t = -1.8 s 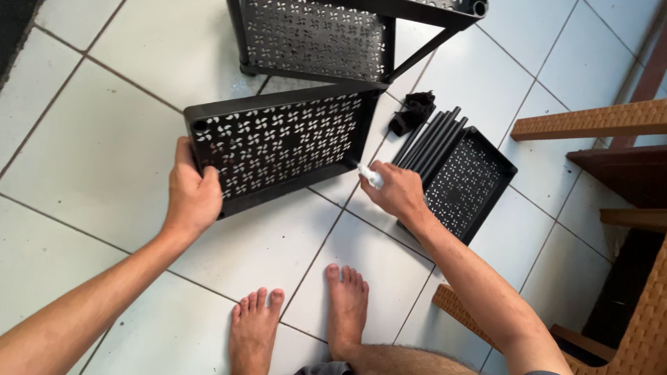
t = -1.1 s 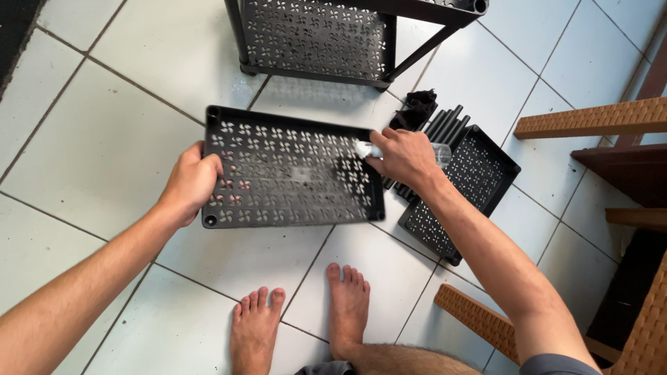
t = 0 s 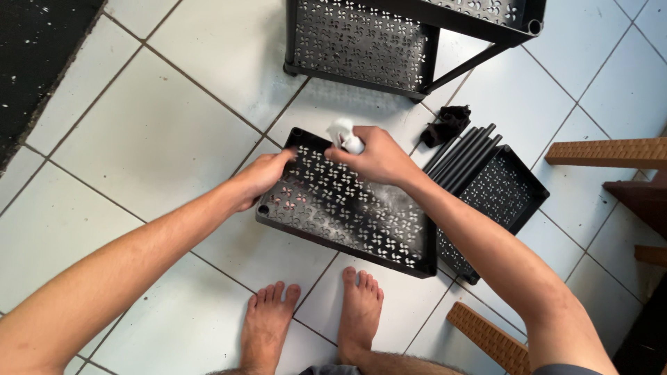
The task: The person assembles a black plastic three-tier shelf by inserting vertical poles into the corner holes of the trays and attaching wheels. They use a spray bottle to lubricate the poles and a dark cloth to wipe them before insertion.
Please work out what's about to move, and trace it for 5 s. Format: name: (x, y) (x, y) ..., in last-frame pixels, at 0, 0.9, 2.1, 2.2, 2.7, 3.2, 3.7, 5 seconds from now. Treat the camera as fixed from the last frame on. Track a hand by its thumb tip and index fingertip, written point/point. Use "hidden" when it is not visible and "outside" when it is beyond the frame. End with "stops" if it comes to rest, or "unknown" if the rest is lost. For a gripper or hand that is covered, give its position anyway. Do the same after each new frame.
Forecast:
black perforated plastic tray: (347, 205) (365, 154) (333, 148) (328, 142) (331, 144) (331, 146) (332, 149) (306, 140)
clear spray bottle with white trigger: (351, 143) (352, 214) (431, 177) (465, 177) (377, 176) (373, 181) (390, 160) (425, 116)
left hand: (300, 248)/(294, 233) (259, 119)/(290, 128) (245, 117)/(268, 124) (241, 116)/(264, 123) (241, 115)/(264, 120) (243, 114)/(265, 121) (247, 114)/(267, 124) (229, 127)/(226, 135)
right hand: (328, 152)/(346, 152) (307, 175)/(324, 195) (424, 166)/(418, 146) (479, 181)/(485, 144) (357, 177)/(363, 167) (351, 177)/(370, 181) (369, 155)/(380, 158) (444, 131)/(447, 116)

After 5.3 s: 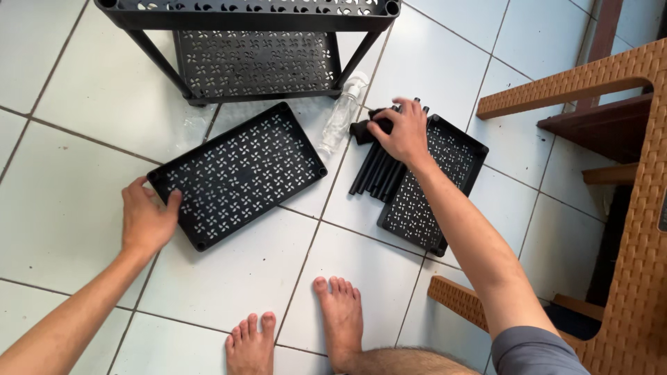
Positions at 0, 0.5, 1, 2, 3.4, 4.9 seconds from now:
black perforated plastic tray: (242, 175) (238, 176) (198, 165) (194, 171) stops
clear spray bottle with white trigger: (340, 119) (344, 118) (349, 142) (349, 142) (328, 157) (324, 167)
black plastic pole: hidden hidden hidden (403, 158) (265, 152) (279, 179)
black plastic pole: hidden hidden hidden hidden (238, 124) (270, 165)
left hand: (176, 194)/(142, 176) (200, 210)/(204, 182) (166, 207)/(159, 170) (247, 201)/(243, 164) (238, 175)/(253, 184) (258, 202)/(268, 195)
right hand: (372, 125)/(379, 117) (338, 107)/(359, 113) (361, 173)/(377, 137) (393, 146)/(403, 157) (308, 158)/(302, 136) (305, 165)/(322, 161)

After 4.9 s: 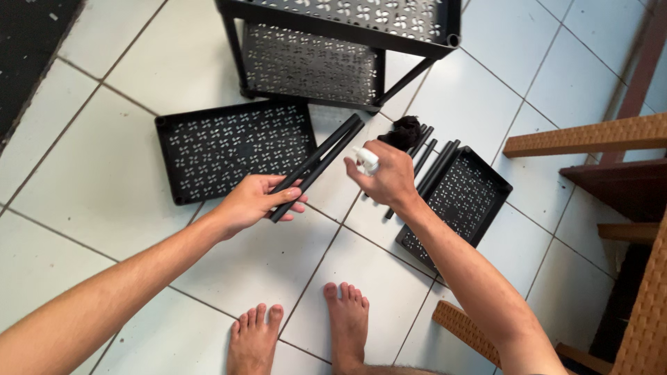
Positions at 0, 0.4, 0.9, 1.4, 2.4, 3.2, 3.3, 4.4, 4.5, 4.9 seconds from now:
clear spray bottle with white trigger: (369, 165) (384, 170) (354, 199) (327, 230) (320, 204) stops
dark cloth: (402, 133) (402, 133) (402, 133) (402, 133) (401, 133) (443, 97) (431, 108) (328, 190) (367, 134) (381, 116)
black plastic pole: (318, 171) (321, 169) (317, 169) (313, 157) (328, 156) (350, 164) (349, 159) (356, 166) (349, 181) (348, 181)
black plastic pole: (313, 157) (315, 155) (312, 155) (302, 153) (298, 124) (314, 120) (314, 116) (315, 141) (322, 146) (326, 154)
left hand: (297, 189)/(303, 185) (296, 186)/(304, 186) (295, 186)/(302, 188) (298, 177)/(311, 180) (289, 171)/(295, 180) (306, 183)/(310, 193) (306, 181)/(310, 190) (325, 238)/(319, 205) (323, 238)/(311, 208) (320, 239)/(292, 215)
right hand: (346, 162)/(361, 161) (361, 160)/(371, 164) (331, 201)/(341, 198) (307, 228)/(318, 222) (397, 148)/(400, 132) (444, 97)/(445, 81) (448, 100)/(437, 88) (346, 206)/(335, 193) (367, 161)/(358, 147) (381, 141)/(378, 125)

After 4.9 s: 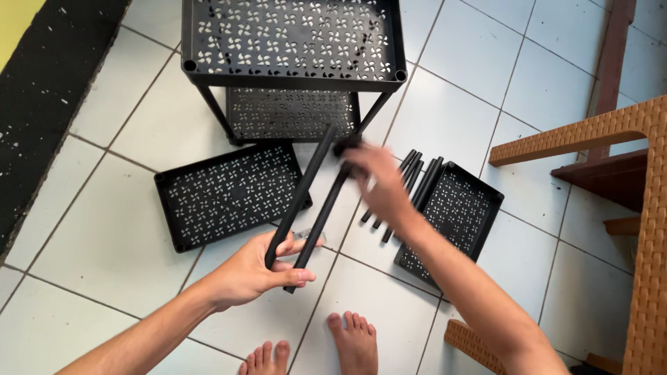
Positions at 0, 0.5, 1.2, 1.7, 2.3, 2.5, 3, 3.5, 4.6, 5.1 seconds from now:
dark cloth: (350, 152) (355, 164) (361, 177) stops
black plastic pole: (323, 216) (358, 181) (527, 30) (480, 35) (507, 3) outside (521, 4) (512, 15) (467, 39) (467, 39)
black plastic pole: (300, 195) (341, 180) (388, 21) (396, 16) outside outside outside outside (176, 17) (200, 67)
black plastic tiered shelf: (294, 75) (294, 75) (303, 47) (315, 55) (328, 47) (324, 59) (318, 51) (316, 43) (310, 73) (313, 85)
left hand: (304, 273)/(277, 254) (334, 243)/(334, 216) (327, 73)/(330, 28) (331, 76)/(335, 36) outside/(267, 17) (230, 25)/(237, 29) (177, 8)/(189, 28) outside/(197, 37) (209, 70)/(223, 83) (238, 150)/(216, 145)
right hand: (352, 174)/(345, 161) (369, 183)/(353, 164) outside/(509, 56) (453, 14)/(440, 72) outside/(481, 35) outside/(493, 29) outside/(503, 35) outside/(500, 37) (492, 86)/(497, 69) (387, 176)/(401, 186)

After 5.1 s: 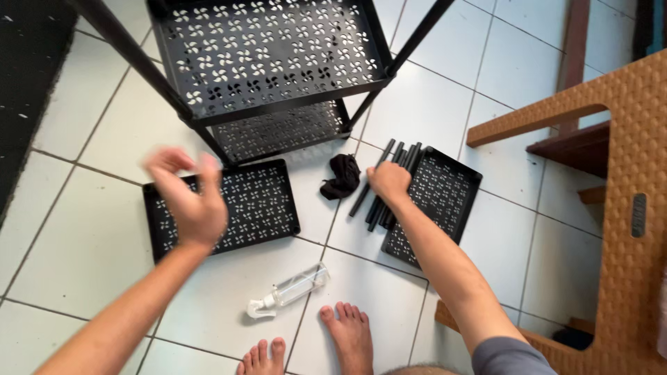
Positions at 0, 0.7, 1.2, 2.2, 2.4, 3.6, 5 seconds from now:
clear spray bottle with white trigger: (292, 290) (292, 290) (276, 281) (307, 197) (307, 188) (383, 130) (376, 138)
dark cloth: (341, 176) (341, 176) (341, 176) (341, 176) (341, 176) (341, 176) (317, 163)
black plastic pole: (372, 178) (279, 178) (256, 175) (272, 176) (277, 179) (293, 195) (298, 199)
left hand: (208, 156)/(185, 153) (276, 220)/(282, 215) (256, 201)/(266, 197) (274, 193)/(286, 200) (277, 197)/(291, 206) (285, 219)/(297, 217) (279, 232)/(289, 219)
right hand: (370, 168)/(384, 177) (299, 194)/(296, 195) (286, 297)/(272, 274) (295, 209)/(312, 183) (298, 194)/(312, 173) (365, 133)/(383, 126) (328, 155)/(323, 144)

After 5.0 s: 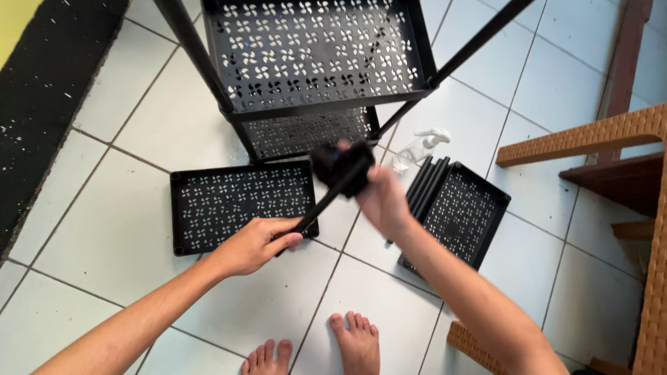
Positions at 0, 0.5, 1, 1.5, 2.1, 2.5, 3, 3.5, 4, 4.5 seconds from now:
dark cloth: (342, 169) (308, 260) (366, 153) (365, 175) stops
black plastic pole: (191, 47) (191, 47) (191, 47) (191, 47) (298, 149) (305, 130) (315, 136) (314, 141) (256, 122) (154, 80)
black plastic pole: (321, 205) (327, 201) (315, 242) (408, 157) outside outside outside outside outside hidden
black plastic tiered shelf: (318, 78) (318, 78) (318, 78) (318, 78) (330, 86) (327, 75) (327, 78) (334, 80) (344, 100) (293, 90)
left hand: (299, 237)/(309, 224) (305, 231)/(319, 239) (305, 258)/(322, 253) (253, 139)/(225, 122) (290, 176)/(284, 154) (290, 171)/(285, 146) (288, 169)/(282, 148) (288, 171)/(278, 153) (280, 172)/(264, 157) (190, 145)/(159, 133)
right hand: (357, 163)/(353, 151) (323, 296)/(299, 268) (366, 157)/(360, 143) (417, 154)/(390, 140) outside outside outside outside/(226, 11) (248, 35)/(253, 32) (400, 204)/(407, 208)

